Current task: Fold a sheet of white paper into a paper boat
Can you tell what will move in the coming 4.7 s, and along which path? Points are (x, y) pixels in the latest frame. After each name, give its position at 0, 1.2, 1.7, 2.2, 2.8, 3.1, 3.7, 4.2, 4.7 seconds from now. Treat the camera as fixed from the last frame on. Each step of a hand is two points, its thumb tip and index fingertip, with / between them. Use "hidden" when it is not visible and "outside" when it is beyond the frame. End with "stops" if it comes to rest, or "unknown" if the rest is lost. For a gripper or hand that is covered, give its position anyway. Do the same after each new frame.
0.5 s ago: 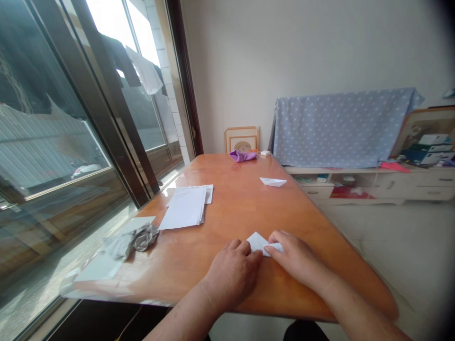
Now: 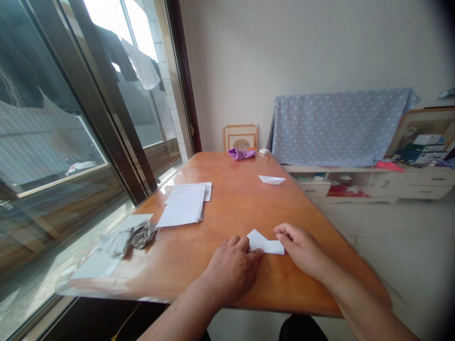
left hand: (257, 264)/(258, 260) (258, 263)/(258, 259) (249, 259)/(254, 253) (257, 269)/(258, 262) (244, 268)/(239, 260) (237, 264)/(232, 258) (257, 267)/(261, 258) (264, 275)/(262, 259) (265, 276)/(265, 260)
right hand: (282, 234)/(277, 238) (272, 271)/(264, 252) (264, 271)/(258, 252) (265, 272)/(258, 253) (264, 274)/(259, 253) (264, 273)/(259, 253) (265, 272)/(258, 256) (278, 272)/(276, 263) (283, 264)/(277, 247)

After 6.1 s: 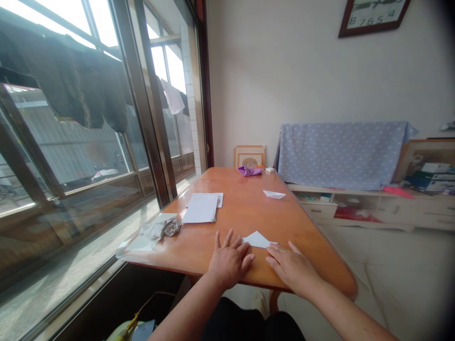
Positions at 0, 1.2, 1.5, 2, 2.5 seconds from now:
right hand: (271, 258)/(267, 250) (258, 249)/(253, 242) (257, 243)/(252, 238) (254, 225)/(257, 231) (255, 227)/(256, 232)

